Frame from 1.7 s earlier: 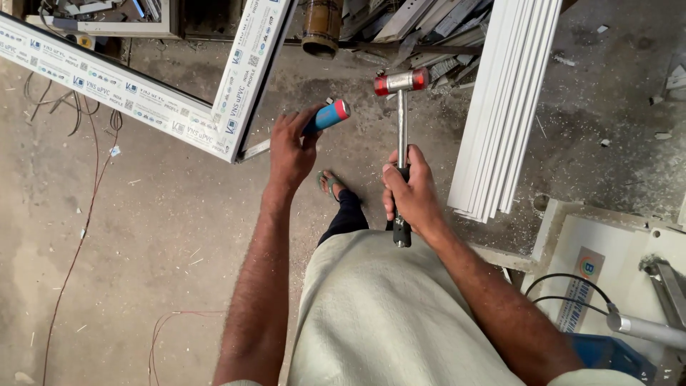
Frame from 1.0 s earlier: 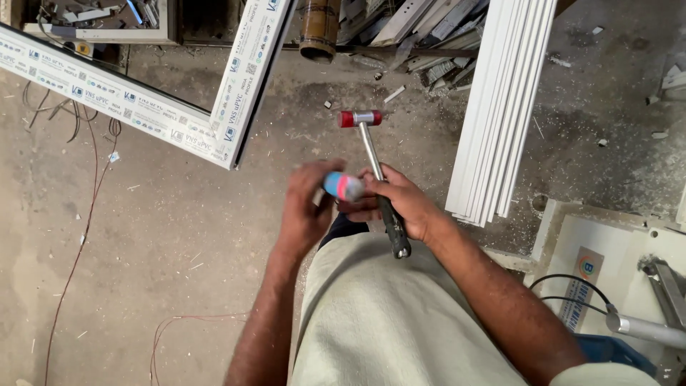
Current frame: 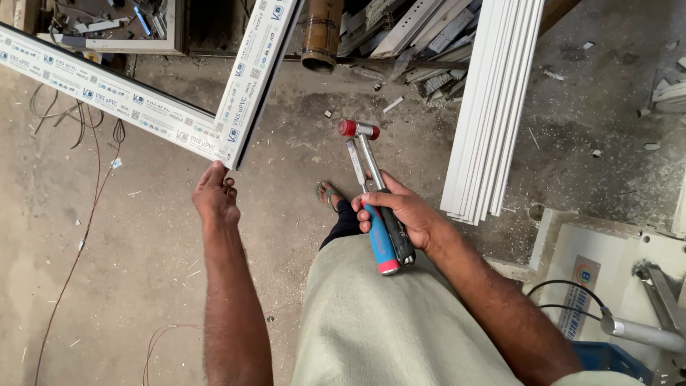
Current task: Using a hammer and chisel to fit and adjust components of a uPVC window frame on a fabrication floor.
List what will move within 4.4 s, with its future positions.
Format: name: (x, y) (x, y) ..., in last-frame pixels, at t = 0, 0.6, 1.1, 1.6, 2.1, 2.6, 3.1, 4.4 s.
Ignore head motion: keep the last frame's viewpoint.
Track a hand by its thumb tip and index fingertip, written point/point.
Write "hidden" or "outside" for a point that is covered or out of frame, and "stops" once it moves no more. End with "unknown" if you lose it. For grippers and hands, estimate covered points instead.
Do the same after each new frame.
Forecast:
red-faced mallet with black grip: (378, 182) (366, 181) (399, 177) (397, 170) (450, 137) (381, 159) (387, 142) (390, 164)
blue-handled chisel: (371, 209) (351, 208) (327, 157) (307, 137) (305, 130) (296, 121) (283, 154) (233, 208)
left hand: (222, 165)/(222, 162) (366, 212)/(368, 189) (334, 158)/(344, 142) (310, 140)/(318, 124) (311, 129)/(317, 113) (302, 120)/(305, 101) (296, 142)/(300, 123) (227, 181)/(229, 182)
right hand: (367, 197)/(361, 173) (360, 181)/(350, 178) (385, 197)/(383, 181) (386, 187)/(382, 169) (418, 148)/(426, 147) (371, 172)/(376, 168) (370, 168)/(377, 164) (376, 188)/(387, 183)

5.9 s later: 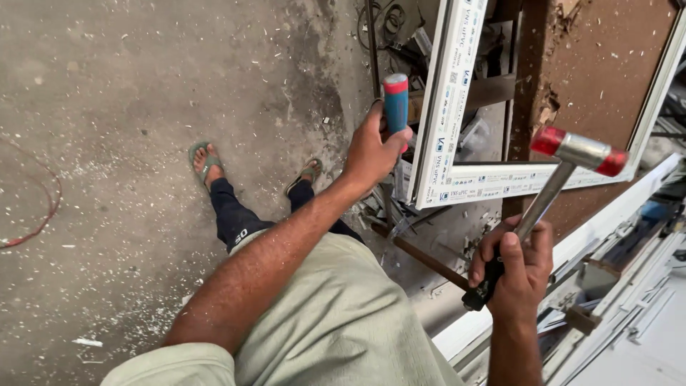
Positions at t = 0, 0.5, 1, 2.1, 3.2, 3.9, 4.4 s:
red-faced mallet with black grip: (536, 211) (531, 129) (502, 13) (460, 21) (443, 83) (459, 71) (504, 34)
blue-handled chisel: (394, 134) (403, 123) (401, 134) (400, 138) (399, 139) (406, 137) (410, 138)
left hand: (407, 134)/(398, 114) (420, 131)/(400, 107) (417, 141)/(390, 100) (416, 144)/(395, 123) (415, 144)/(395, 121) (420, 143)/(402, 116) (424, 147)/(405, 120)
right hand: (512, 233)/(508, 224) (525, 161)/(533, 150) (515, 64)/(493, 27) (481, 67)/(452, 33) (471, 99)/(438, 69) (494, 96)/(460, 61) (520, 82)/(497, 44)

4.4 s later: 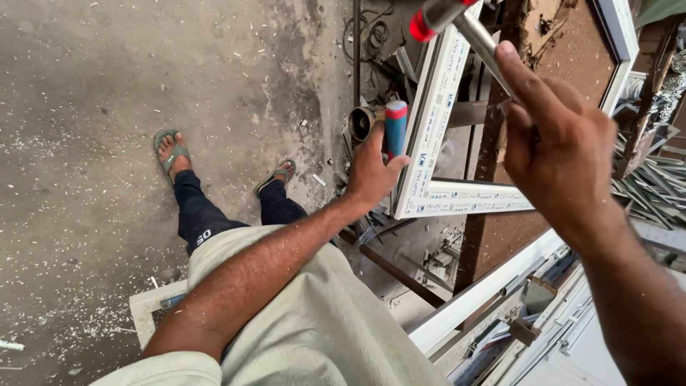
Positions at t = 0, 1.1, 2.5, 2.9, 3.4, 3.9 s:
red-faced mallet with black grip: (495, 62) (479, 295) (427, 291) (389, 223) (415, 267) outside
blue-handled chisel: (394, 148) (462, 282) (413, 286) (386, 213) (395, 259) outside
white uPVC window frame: (520, 107) (520, 107) (520, 107) (609, 133) (605, 186) outside
left hand: (407, 158)/(392, 131) (393, 215)/(399, 202) (401, 182)/(415, 166) (409, 168)/(430, 173) (431, 202)/(457, 197) (659, 364)/outside
right hand: (505, 107)/(488, 70) (471, 286)/(478, 267) (425, 279)/(428, 261) (399, 211)/(399, 199) (408, 261)/(410, 250) outside

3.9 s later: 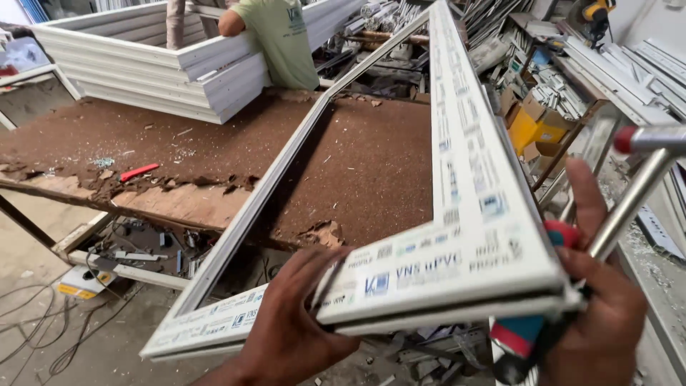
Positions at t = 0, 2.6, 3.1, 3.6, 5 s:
red-faced mallet with black grip: (611, 231) outside outside (409, 381) outside
blue-handled chisel: (552, 257) outside (385, 381) outside outside
white uPVC window frame: (359, 198) (197, 185) (256, 242) (229, 262) (198, 315)
right hand: (551, 265)/(562, 205) outside outside outside/(401, 370) outside

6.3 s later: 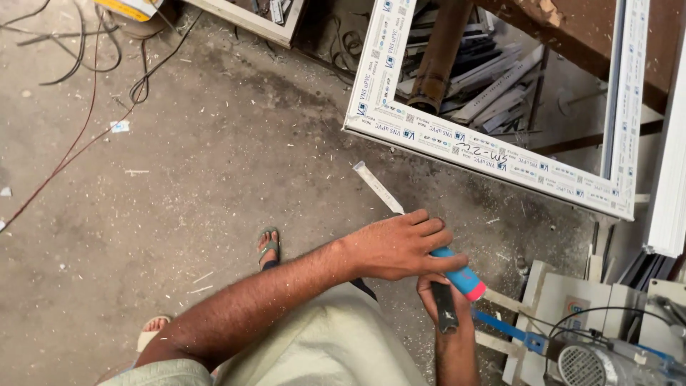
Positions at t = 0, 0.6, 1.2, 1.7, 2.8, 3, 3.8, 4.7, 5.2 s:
red-faced mallet with black grip: (442, 295) (417, 290) (418, 273) (418, 295) (408, 281) (422, 288) (391, 274) (405, 281) (405, 285)
blue-handled chisel: (423, 236) (395, 183) (393, 179) (389, 181) (390, 179) (388, 179) (378, 170) (387, 180) (367, 163)
left hand: (429, 265)/(463, 255) (405, 203)/(425, 204) (400, 196)/(420, 200) (395, 197)/(415, 201) (400, 198)/(420, 201) (397, 198)/(418, 201) (386, 185)/(407, 184) (395, 195)/(413, 198) (372, 163)/(376, 150)
right hand: (446, 255)/(441, 252) (414, 290)/(409, 282) (404, 271)/(405, 277) (408, 280)/(409, 286) (390, 281)/(393, 285) (402, 284)/(406, 289) (377, 278)/(383, 282) (391, 277)/(396, 283) (389, 285)/(393, 289)

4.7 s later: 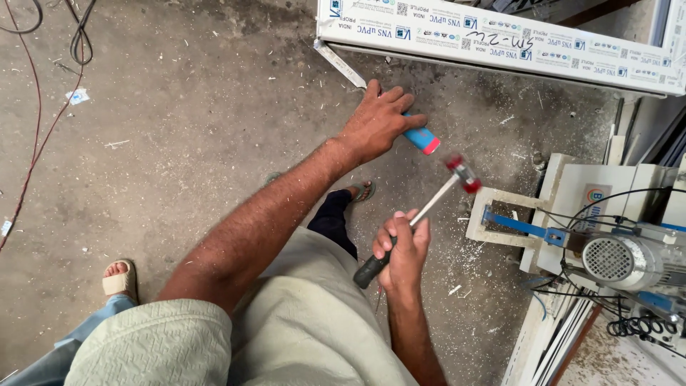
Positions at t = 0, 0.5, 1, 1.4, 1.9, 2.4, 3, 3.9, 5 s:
red-faced mallet with black grip: (420, 216) (421, 218) (456, 215) (463, 212) (450, 223) (393, 213) (325, 240) (323, 253) (371, 244)
blue-handled chisel: (382, 101) (353, 85) (296, 33) (288, 33) (283, 32) (281, 10) (276, 18) (378, 128) (382, 120)
left hand: (394, 118)/(417, 117) (359, 84)/(361, 64) (314, 32)/(310, 15) (312, 23)/(303, 18) (309, 29)/(304, 20) (319, 11)/(316, 5) (321, 23)/(310, 25) (378, 145)/(403, 154) (388, 134)/(412, 139)
right hand: (404, 214)/(410, 220) (403, 222)/(409, 225) (438, 217)/(443, 218) (448, 214)/(453, 214) (435, 223)/(438, 225) (378, 209)/(381, 212) (313, 228)/(314, 232) (309, 246)/(311, 242) (358, 224)/(359, 230)

